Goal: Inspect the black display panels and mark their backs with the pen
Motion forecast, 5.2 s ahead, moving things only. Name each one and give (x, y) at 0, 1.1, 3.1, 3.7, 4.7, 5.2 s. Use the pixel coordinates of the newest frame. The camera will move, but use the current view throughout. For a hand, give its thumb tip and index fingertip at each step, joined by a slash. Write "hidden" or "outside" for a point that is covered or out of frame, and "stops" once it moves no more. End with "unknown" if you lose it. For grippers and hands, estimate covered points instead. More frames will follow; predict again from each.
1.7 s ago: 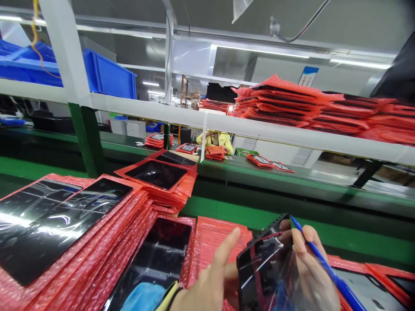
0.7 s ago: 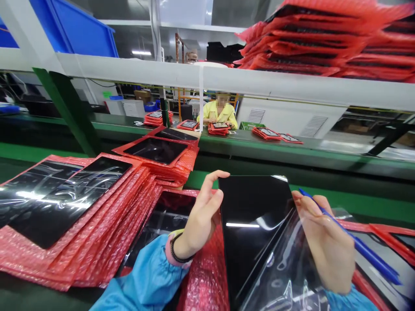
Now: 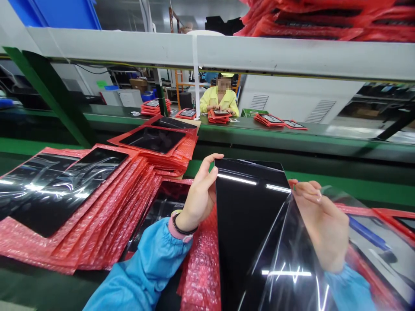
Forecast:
blue pen: (355, 226) (271, 209) (295, 219) hidden (295, 254) (295, 256)
black display panel: (259, 238) (233, 260) (168, 230) (188, 239) stops
red bubble wrap sleeve: (202, 263) (229, 253) (165, 233) (183, 245) stops
left hand: (219, 166)/(221, 155) (204, 210)/(195, 215) (151, 201)/(152, 194) (173, 211)/(175, 208) (226, 221)/(225, 208) (226, 217)/(223, 212)
right hand: (304, 192)/(320, 193) (252, 198)/(257, 190) (284, 203)/(279, 199) unknown

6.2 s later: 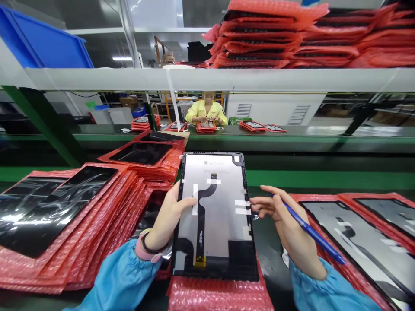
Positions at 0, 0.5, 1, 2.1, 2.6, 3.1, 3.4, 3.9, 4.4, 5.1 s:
blue pen: (308, 229) (294, 216) (272, 196) (310, 216) (266, 225) (271, 229) (271, 228) (285, 238) (285, 232) (258, 236)
black display panel: (214, 214) (215, 200) (218, 173) (246, 189) (204, 170) (199, 171) (198, 174) (196, 199) (202, 214) (205, 212)
left hand: (199, 195)/(197, 182) (198, 180)/(196, 168) (197, 188)/(208, 177) (195, 170)/(193, 176) (161, 172)/(164, 176) (155, 171)/(160, 174) (153, 165)/(155, 168) (149, 167)/(149, 169) (164, 167)/(165, 172) (170, 179)/(178, 182)
right hand: (274, 194)/(261, 188) (245, 196)/(247, 204) (254, 183)/(245, 167) (290, 193)/(258, 177) (233, 206)/(245, 171) (236, 210)/(243, 176) (233, 211)/(231, 187) (235, 210)/(229, 218) (239, 212)/(236, 228) (216, 224)/(218, 192)

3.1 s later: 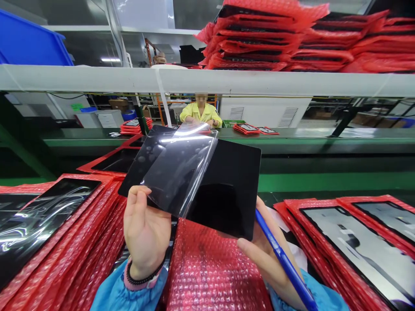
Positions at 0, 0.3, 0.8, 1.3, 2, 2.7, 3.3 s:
blue pen: (285, 261) (286, 262) (302, 273) (300, 262) (269, 269) (299, 261) (312, 228)
black display panel: (195, 181) (193, 185) (191, 215) (198, 232) (201, 230) (213, 242) (237, 238)
left hand: (141, 189)/(147, 192) (139, 181)/(142, 184) (136, 180)/(135, 183) (153, 182)/(154, 187) (160, 197)/(169, 200) (177, 217)/(191, 226) (209, 251)/(158, 201)
right hand: (240, 236)/(245, 190) (237, 237)/(233, 205) (239, 234)/(231, 243) (244, 236)/(240, 254) (217, 253)/(217, 209) (253, 239)/(270, 240) (269, 210)/(290, 205)

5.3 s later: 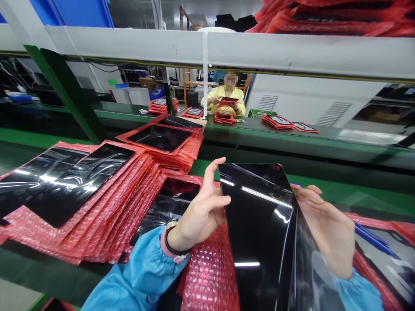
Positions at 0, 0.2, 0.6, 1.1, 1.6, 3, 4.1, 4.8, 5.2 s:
blue pen: hidden (356, 228) (355, 228) (328, 213) (309, 219) (285, 273) (287, 267) (289, 256) (283, 257)
black display panel: (263, 238) (266, 239) (266, 240) (267, 245) (248, 256) (236, 258) (168, 218) (169, 207) (169, 207)
red bubble wrap sleeve: (211, 268) (211, 268) (211, 268) (211, 268) (211, 268) (236, 265) (167, 221) (165, 211) (165, 211)
left hand: (235, 197)/(223, 158) (234, 215)/(224, 157) (231, 209)/(224, 156) (232, 186)/(224, 156) (219, 188)/(216, 175) (208, 219)/(197, 219) (156, 196)/(159, 191) (206, 213)/(200, 217) (212, 213)/(203, 216)

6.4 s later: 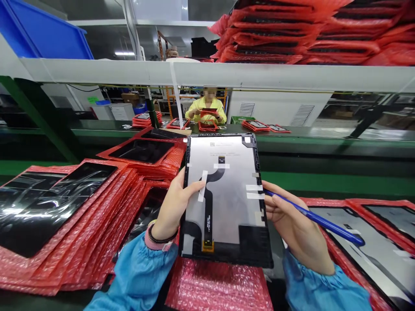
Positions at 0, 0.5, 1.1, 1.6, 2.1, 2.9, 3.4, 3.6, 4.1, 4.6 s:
blue pen: (318, 219) (248, 237) (233, 244) (231, 244) (234, 245) (243, 247) (237, 248) (253, 247) (238, 247) (324, 229)
black display panel: (224, 199) (216, 188) (226, 183) (227, 184) (229, 189) (228, 196) (227, 193) (228, 194) (220, 190) (220, 195)
left hand: (207, 179)/(203, 165) (204, 173)/(200, 162) (211, 178)/(206, 163) (214, 179)/(209, 165) (215, 178)/(212, 167) (216, 178)/(215, 170) (214, 176)/(212, 167) (212, 175)/(212, 166) (208, 171)/(206, 161) (200, 174)/(195, 156)
right hand: (270, 192)/(256, 181) (227, 232)/(223, 225) (221, 231)/(218, 236) (216, 228)/(217, 233) (224, 234)/(224, 237) (229, 245)/(221, 247) (235, 242)/(216, 239) (243, 249)/(227, 246) (232, 248)/(221, 249) (286, 191)/(269, 179)

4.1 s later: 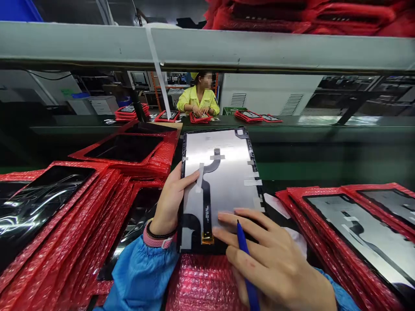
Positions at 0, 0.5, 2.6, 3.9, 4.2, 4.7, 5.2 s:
blue pen: (247, 263) (350, 234) (321, 217) (295, 249) (288, 258) (343, 268) (351, 281)
black display panel: (219, 190) (219, 197) (235, 196) (221, 173) (211, 170) (207, 200) (199, 206)
left hand: (203, 169)/(201, 157) (194, 174)/(187, 152) (220, 206)/(250, 199) (160, 165)/(160, 167) (150, 163)/(149, 164) (144, 165)/(145, 167) (143, 165)/(143, 169)
right hand: (240, 265)/(227, 267) (299, 188)/(276, 175) (304, 201)/(256, 183) unknown

